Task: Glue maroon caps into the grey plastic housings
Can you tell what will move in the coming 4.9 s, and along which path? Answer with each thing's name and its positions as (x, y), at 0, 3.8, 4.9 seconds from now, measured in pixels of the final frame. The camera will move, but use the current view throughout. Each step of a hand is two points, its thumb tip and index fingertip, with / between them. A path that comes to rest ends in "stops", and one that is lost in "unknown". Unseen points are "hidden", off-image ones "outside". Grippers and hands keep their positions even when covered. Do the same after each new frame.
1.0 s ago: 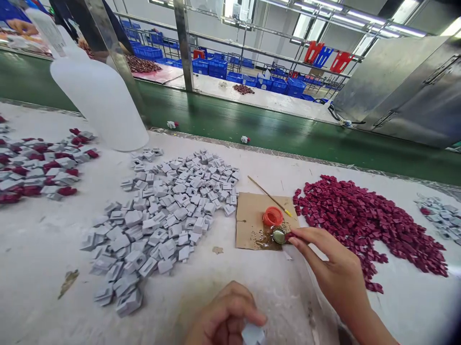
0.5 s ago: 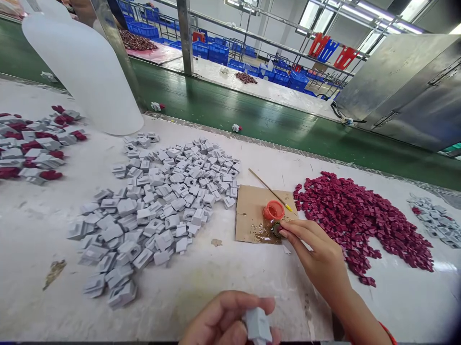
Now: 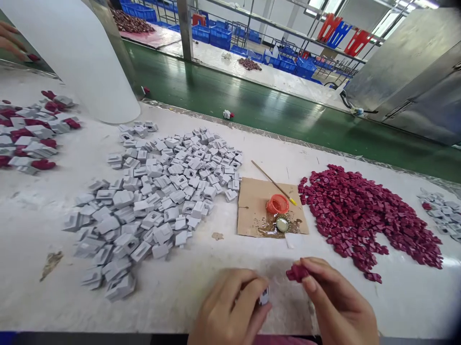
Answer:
grey plastic housing: (264, 295) (244, 116) (244, 116)
maroon cap: (297, 273) (248, 117) (248, 117)
right hand: (301, 275)/(300, 267) (307, 231)/(303, 223) unknown

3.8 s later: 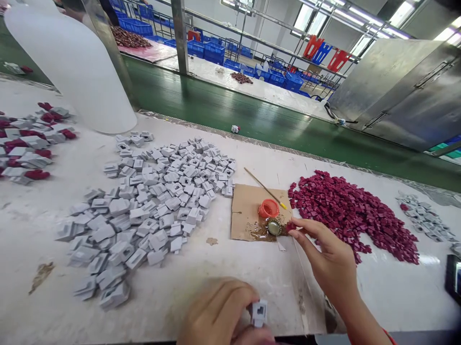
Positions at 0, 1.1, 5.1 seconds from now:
grey plastic housing: hidden (252, 292) (161, 104)

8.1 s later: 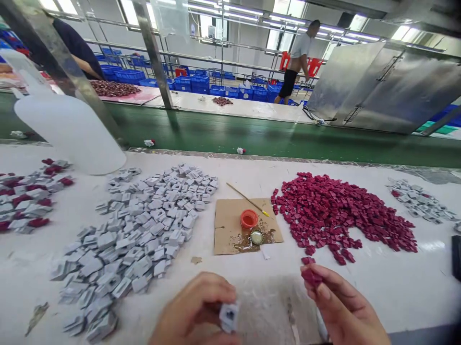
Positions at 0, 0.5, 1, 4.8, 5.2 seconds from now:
grey plastic housing: (228, 316) (226, 298) (219, 293) (199, 152) (199, 152)
maroon cap: (311, 277) (253, 234) (255, 243) hidden hidden
left hand: (237, 335)/(236, 307) (258, 312)/(249, 301) (258, 310)/(248, 302) unknown
right hand: (313, 281)/(306, 267) (261, 236)/(255, 236) (268, 248)/(264, 243) (261, 236)/(254, 237) (261, 236)/(254, 235)

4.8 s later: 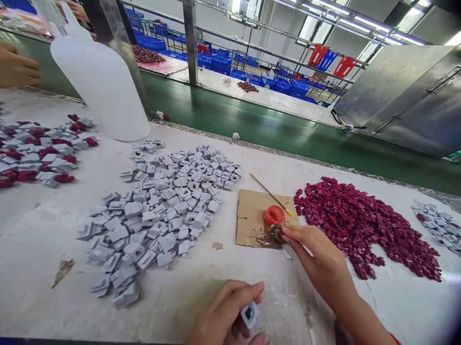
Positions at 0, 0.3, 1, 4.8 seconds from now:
grey plastic housing: hidden (259, 313) (260, 306) (232, 136)
maroon cap: (282, 234) (281, 232) (265, 288) (237, 137)
right hand: (290, 237)/(282, 236) (289, 236)/(282, 234) (278, 301)/(275, 298) (305, 253)/(303, 251)

